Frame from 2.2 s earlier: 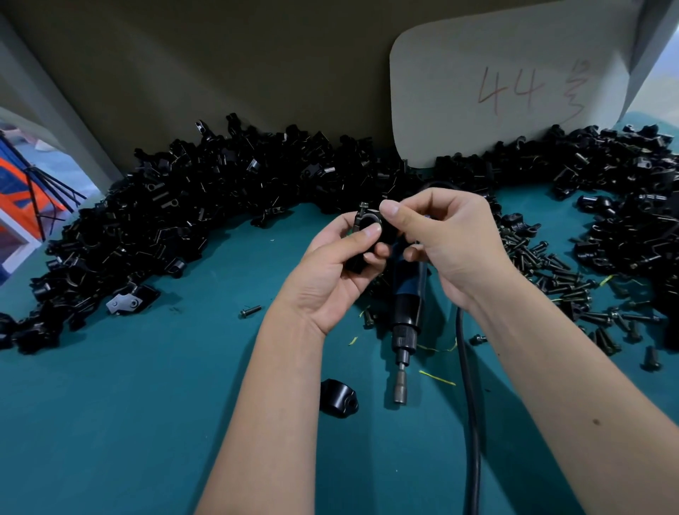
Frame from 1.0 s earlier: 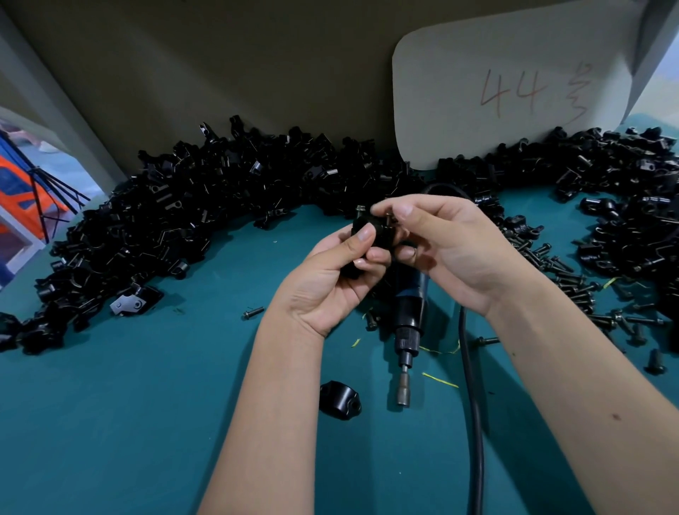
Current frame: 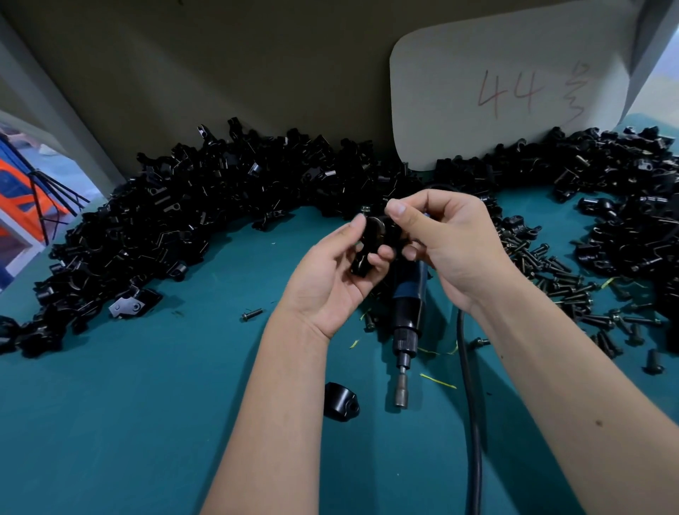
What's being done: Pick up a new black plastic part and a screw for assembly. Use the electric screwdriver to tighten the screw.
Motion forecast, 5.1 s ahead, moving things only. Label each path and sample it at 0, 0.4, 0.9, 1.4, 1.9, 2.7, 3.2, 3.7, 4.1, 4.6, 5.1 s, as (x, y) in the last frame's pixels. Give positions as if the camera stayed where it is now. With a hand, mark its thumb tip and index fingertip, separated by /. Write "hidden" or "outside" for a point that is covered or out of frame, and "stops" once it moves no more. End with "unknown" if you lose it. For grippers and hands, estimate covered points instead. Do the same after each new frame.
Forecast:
blue electric screwdriver: (408, 297) (408, 297) (408, 297) (408, 297) (408, 297) (405, 293) (439, 224) (541, 197) (539, 199) (534, 198) (533, 195)
black plastic clamp with screws: (373, 239) (377, 244) (381, 237) (379, 237) (378, 237) (351, 232) (337, 252) (362, 299) (365, 303) stops
left hand: (373, 222)/(388, 225) (382, 232)/(383, 225) (390, 247)/(385, 232) (391, 247)/(384, 232) (392, 249)/(385, 231) (351, 224)/(350, 225) (333, 225)/(339, 247) (375, 281)/(365, 292) (377, 287)/(367, 295) (379, 289)/(367, 298) (381, 291)/(367, 300)
right hand: (390, 206)/(393, 220) (384, 213)/(386, 218) (392, 209)/(409, 255) (390, 218)/(400, 244) (385, 215)/(398, 249) (385, 220)/(419, 219) (430, 174)/(428, 203) (529, 134)/(531, 157) (517, 153)/(526, 171) (528, 145)/(530, 169) (522, 154)/(532, 173)

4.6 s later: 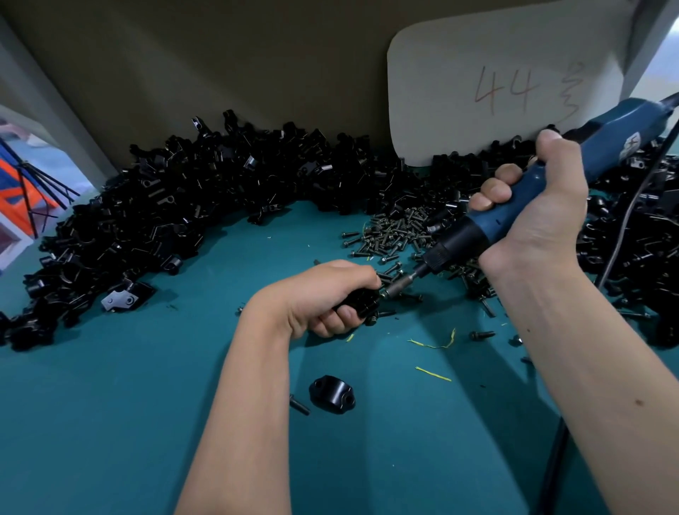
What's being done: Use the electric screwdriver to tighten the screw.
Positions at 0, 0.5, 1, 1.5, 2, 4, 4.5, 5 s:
blue electric screwdriver: (530, 193) (530, 190) (527, 192) (525, 184) (523, 184) (538, 208) stops
black plastic clamp with screws: (363, 303) (363, 302) (361, 298) (360, 296) (359, 293) (366, 272) (367, 265) (372, 264)
left hand: (375, 283)/(364, 292) (377, 285)/(364, 294) (375, 282)/(363, 291) (372, 279)/(363, 285) (372, 278)/(364, 285) (410, 282)/(374, 283) (395, 276)/(374, 265) (392, 272)/(369, 277)
right hand: (525, 140)/(526, 164) (519, 149)/(528, 168) (513, 152)/(523, 169) (512, 148)/(522, 161) (510, 149)/(521, 163) (559, 148)/(554, 162) (542, 181)/(544, 188) (552, 171)/(556, 176)

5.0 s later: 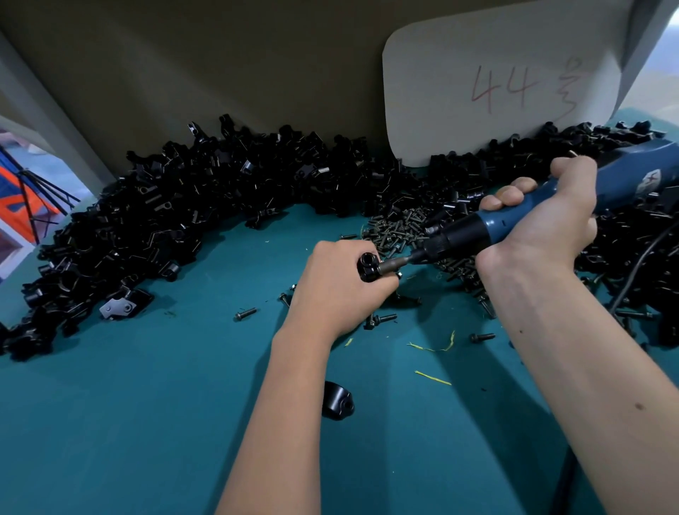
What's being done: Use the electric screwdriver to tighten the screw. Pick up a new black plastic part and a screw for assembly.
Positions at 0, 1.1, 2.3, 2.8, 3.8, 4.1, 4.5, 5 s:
blue electric screwdriver: (533, 208) (525, 213) (470, 230) (404, 271) (401, 293) stops
black plastic clamp with screws: (369, 268) (371, 273) (313, 253) (335, 247) hidden hidden hidden hidden
left hand: (389, 276)/(367, 281) (390, 276)/(369, 285) (300, 210)/(326, 245) (307, 205)/(335, 242) (667, 194)/(644, 249) (573, 211)/(574, 219) (541, 209)/(548, 205) (401, 182)/(407, 182)
right hand: (549, 171)/(553, 176) (522, 172)/(534, 184) (449, 191)/(466, 189) (381, 247)/(414, 245) outside (589, 186)/(562, 167) (553, 200)/(544, 195) (473, 152)/(480, 172)

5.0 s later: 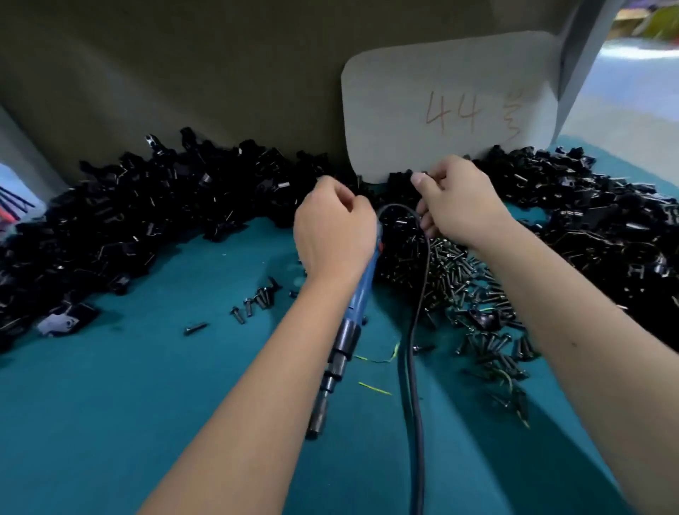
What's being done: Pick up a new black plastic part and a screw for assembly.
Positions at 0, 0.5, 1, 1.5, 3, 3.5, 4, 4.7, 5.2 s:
black plastic clamp base: hidden hidden hidden (278, 242) (281, 248) (287, 253) (291, 246) (258, 254) (267, 256)
black plastic clamp cap: hidden hidden hidden (324, 237) (335, 204) (297, 227) (300, 218) (262, 234) (271, 237)
left hand: (349, 200)/(354, 199) (288, 229)/(277, 200) (290, 237)/(280, 224) (283, 256)/(263, 222) (268, 243)/(270, 220) (293, 242)/(290, 226) (289, 243)/(291, 227) (250, 234)/(260, 237) (260, 236)/(268, 240)
right hand: (417, 173)/(424, 191) (289, 237)/(285, 230) (300, 235)/(291, 244) (310, 249)/(311, 216) (337, 218)/(334, 195) (305, 239)/(301, 218) (308, 226)/(303, 210) (331, 256)/(316, 252) (323, 290)/(301, 294)

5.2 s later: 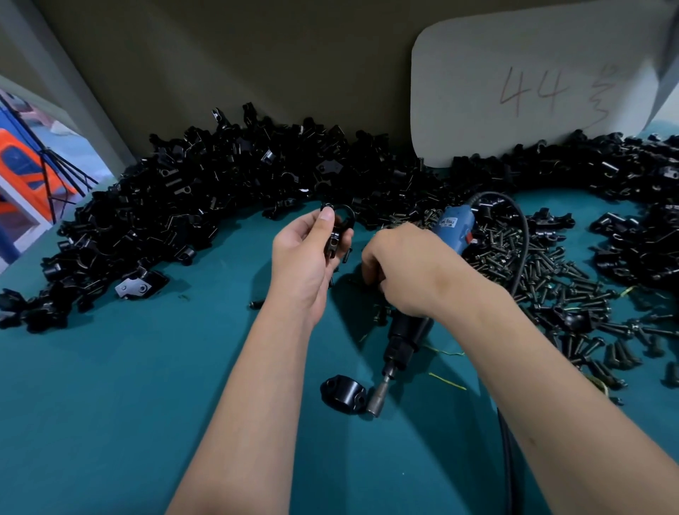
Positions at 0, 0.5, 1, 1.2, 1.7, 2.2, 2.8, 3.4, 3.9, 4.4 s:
black plastic clamp base: (334, 236) (367, 236) (372, 241) (320, 236) (323, 241) (344, 235) (350, 235) (353, 234) (352, 227) (352, 227)
black plastic clamp cap: (341, 216) (378, 221) (376, 224) (327, 212) (331, 218) (353, 216) (356, 215) (362, 213) (355, 210) (355, 210)
dark metal screw: hidden (376, 209) (370, 217) (320, 197) (319, 208) (342, 205) (353, 204) (354, 197) (350, 200) (349, 203)
dark metal screw: hidden hidden hidden hidden (348, 251) (371, 217) (371, 209) (378, 202) (370, 204) (368, 211)
left hand: (330, 215)/(336, 219) (364, 225)/(368, 218) (366, 233)/(371, 224) (318, 215)/(325, 213) (333, 222)/(331, 222) (361, 228)/(355, 221) (368, 231)/(360, 223) (362, 226)/(370, 215) (370, 233)/(369, 215) (372, 234)/(369, 217)
right hand: (391, 275)/(366, 277) (403, 206)/(386, 206) (371, 195)/(400, 229) (355, 240)/(362, 253) (358, 244)/(350, 246) (380, 217)/(375, 214) (376, 211)/(372, 208) (381, 204)/(377, 197) (375, 207)/(371, 202) (375, 209)/(369, 208)

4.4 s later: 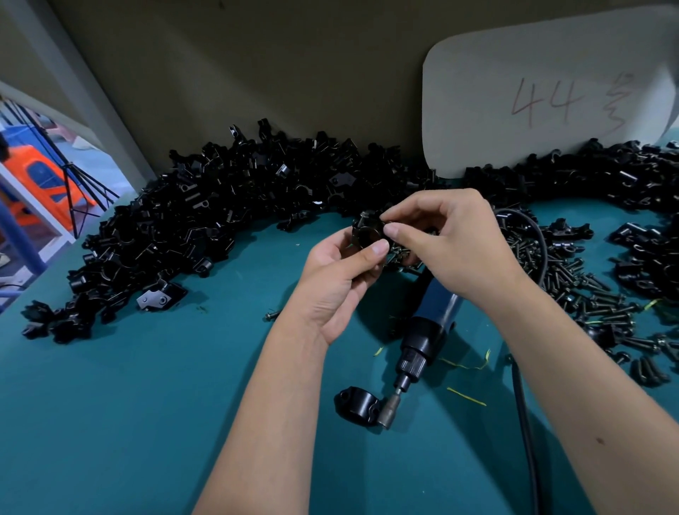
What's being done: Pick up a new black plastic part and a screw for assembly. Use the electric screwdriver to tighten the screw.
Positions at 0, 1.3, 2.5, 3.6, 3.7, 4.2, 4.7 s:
black plastic clamp base: (367, 240) (375, 251) (387, 253) (377, 253) (378, 254) (378, 247) (364, 256)
black plastic clamp cap: (369, 224) (384, 231) (391, 236) (386, 232) (389, 232) (388, 232) (368, 240)
dark metal screw: (364, 217) (372, 221) hidden (374, 220) (376, 221) (355, 228) hidden
left hand: (387, 247)/(384, 230) (374, 234)/(393, 231) (390, 245)/(398, 236) (376, 232)/(394, 229) (380, 233)/(398, 228) (383, 218)/(393, 232) (360, 223)/(360, 241)
right hand: (389, 223)/(383, 221) (386, 218)/(378, 212) (388, 209)/(402, 252) (390, 209)/(429, 251) (394, 196)/(442, 251) (368, 245)/(392, 242) (402, 265)/(467, 236)

